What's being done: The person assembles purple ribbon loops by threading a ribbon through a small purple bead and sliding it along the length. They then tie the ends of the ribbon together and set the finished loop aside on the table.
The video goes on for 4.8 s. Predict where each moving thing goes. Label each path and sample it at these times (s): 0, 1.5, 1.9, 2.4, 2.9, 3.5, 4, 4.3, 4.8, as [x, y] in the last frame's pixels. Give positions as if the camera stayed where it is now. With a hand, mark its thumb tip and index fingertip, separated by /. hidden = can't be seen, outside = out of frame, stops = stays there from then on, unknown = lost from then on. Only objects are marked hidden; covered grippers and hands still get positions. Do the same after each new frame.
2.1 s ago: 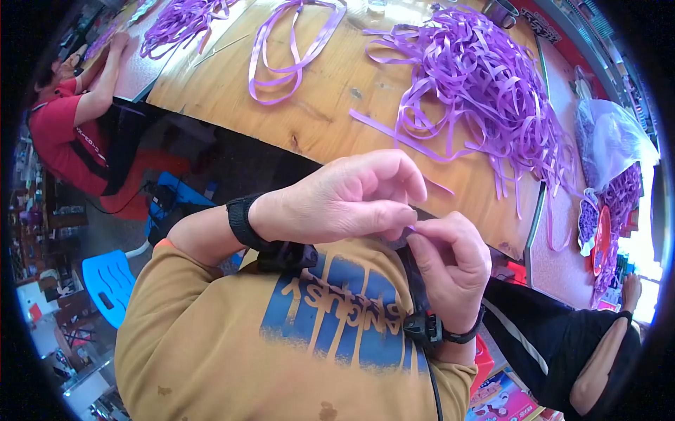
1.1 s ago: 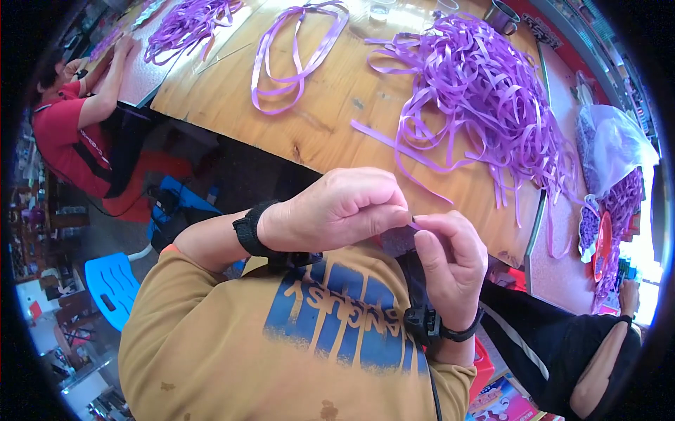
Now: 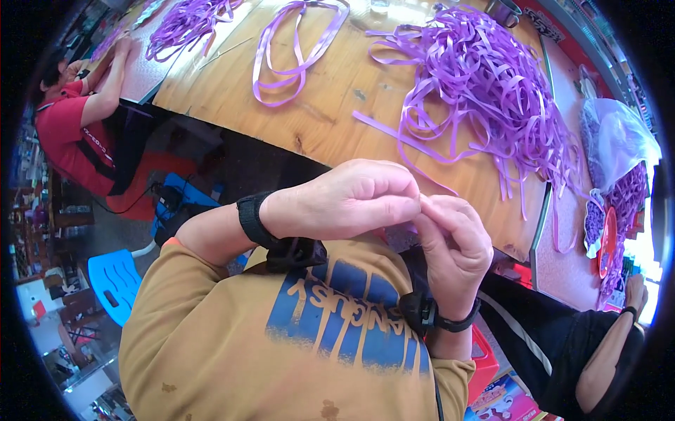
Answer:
purple ribbon: hidden [416, 225] [415, 222] [425, 227] [419, 235] [409, 229] [405, 233] [417, 239] [424, 211]
small purple bead: hidden hidden [414, 221] [424, 227] hidden hidden hidden [402, 236] [368, 189]
left hand: [415, 211]/[409, 213] [413, 221]/[411, 225] [409, 230]/[409, 223] [408, 227]/[407, 222] [406, 232]/[412, 223] [388, 214]/[395, 215] [385, 218]/[397, 215] [384, 226]/[393, 218] [347, 199]/[349, 204]
right hand: [414, 218]/[422, 203] [414, 237]/[424, 227] [415, 228]/[423, 229] [422, 231]/[431, 222] [418, 238]/[429, 232] [408, 238]/[417, 232] [409, 236]/[416, 236] [429, 242]/[433, 240] [587, 251]/[582, 248]

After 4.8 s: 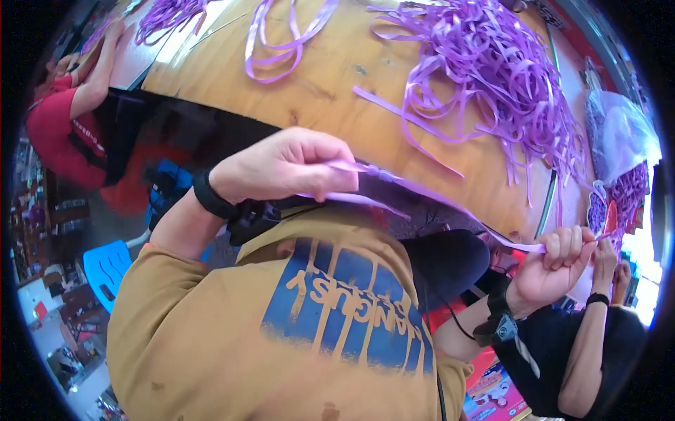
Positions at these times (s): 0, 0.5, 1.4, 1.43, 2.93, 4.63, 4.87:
purple ribbon: [432, 196] [387, 166] [465, 157] [465, 157] [455, 168] stops
small purple bead: [372, 171] [425, 175] hidden hidden [469, 168] [474, 163] [475, 163]
left hand: [349, 182]/[351, 187] [268, 135]/[269, 158] [370, 163]/[360, 173] [368, 158]/[359, 170] outside [419, 203]/[407, 195] [416, 179]/[395, 203]
right hand: [595, 245]/[590, 243] [588, 212]/[584, 210] [387, 180]/[388, 165] [391, 176]/[392, 162] [488, 178]/[484, 175] [439, 207]/[444, 199] [425, 198]/[430, 190]

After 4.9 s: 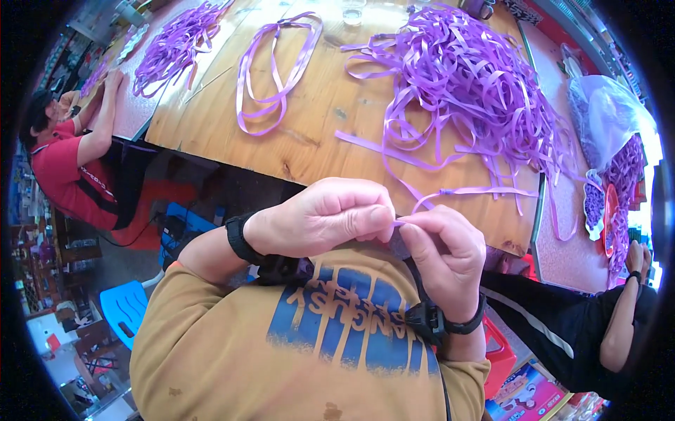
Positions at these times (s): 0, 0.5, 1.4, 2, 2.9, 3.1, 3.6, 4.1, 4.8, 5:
purple ribbon: [427, 198] [432, 192] [430, 191] [448, 186] [422, 195] [423, 196] [422, 202] [383, 193] [450, 255] [433, 262]
left hand: [387, 217]/[375, 238] [399, 197]/[396, 193] [403, 216]/[407, 213] [395, 201]/[400, 197] [377, 202]/[381, 202] [375, 206]/[380, 206] [374, 206]/[382, 203] [292, 155]/[306, 163] [424, 271]/[453, 246] [417, 267]/[437, 260]
right hand: [403, 230]/[406, 222] [410, 206]/[414, 196] [416, 221]/[415, 206] [417, 204]/[420, 196] [396, 216]/[404, 213] [396, 223]/[406, 218] [411, 232]/[417, 231] [437, 233]/[438, 220] [432, 256]/[427, 242] [442, 267]/[417, 258]

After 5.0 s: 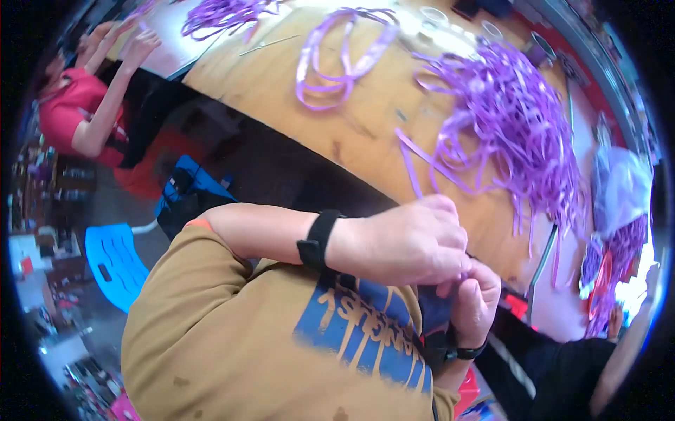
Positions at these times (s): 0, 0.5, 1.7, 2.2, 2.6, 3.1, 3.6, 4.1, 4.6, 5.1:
purple ribbon: [462, 276] [432, 172] [379, 173] [419, 200] [390, 212] [378, 205] [443, 248] [440, 259] [410, 231] [415, 193]
small purple bead: hidden hidden hidden [541, 269] [520, 268] [490, 266] [456, 263] [440, 259] hidden hidden
left hand: [447, 278]/[467, 274] [334, 122]/[346, 122] [220, 77]/[232, 59] [219, 68]/[229, 56] [191, 72]/[204, 62] [209, 81]/[220, 68] [434, 258]/[460, 249] [425, 242]/[441, 245] [325, 102]/[341, 85] [193, 54]/[207, 32]
right hand: [471, 282]/[444, 269] [557, 281]/[542, 293] [560, 298]/[554, 300] [541, 277]/[532, 262] [566, 290]/[559, 280] [540, 276]/[530, 268] [448, 269]/[450, 262] [432, 265]/[439, 256] [554, 286]/[547, 280] [567, 303]/[566, 302]

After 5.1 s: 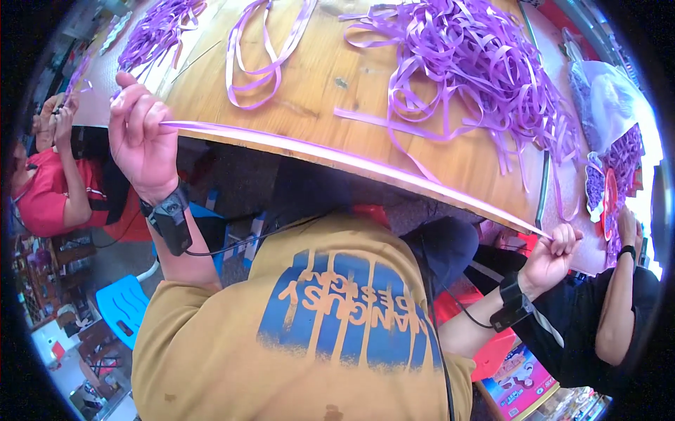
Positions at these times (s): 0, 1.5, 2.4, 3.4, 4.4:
purple ribbon: [364, 165] [436, 175] [437, 194] [411, 239] [417, 209]
small purple bead: hidden [440, 207] [423, 221] [424, 225] [419, 220]
left hand: [114, 104]/[119, 79] [428, 210]/[439, 196] [409, 227]/[418, 216] [409, 226]/[413, 218] [406, 220]/[422, 215]
right hand: [579, 240]/[579, 239] [443, 208]/[432, 218] [436, 223]/[418, 241] [439, 220]/[422, 247] [428, 217]/[412, 238]

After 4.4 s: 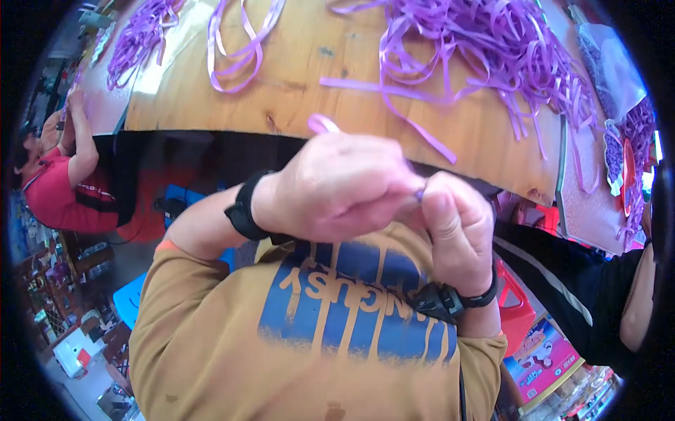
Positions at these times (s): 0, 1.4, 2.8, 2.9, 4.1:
purple ribbon: [413, 181] [400, 200] [249, 28] stops
purple ribbon: [424, 135] [424, 135] [419, 131] [424, 134] [323, 113]
small purple bead: [419, 195] [409, 183] hidden hidden hidden
left hand: [404, 195]/[420, 188] [397, 194]/[406, 179] [383, 121]/[384, 114] [390, 125]/[391, 117] [149, 89]/[160, 93]
right hand: [427, 190]/[413, 216] [418, 174]/[401, 206] [449, 165]/[432, 162] [445, 164]/[429, 161] [445, 150]/[441, 141]

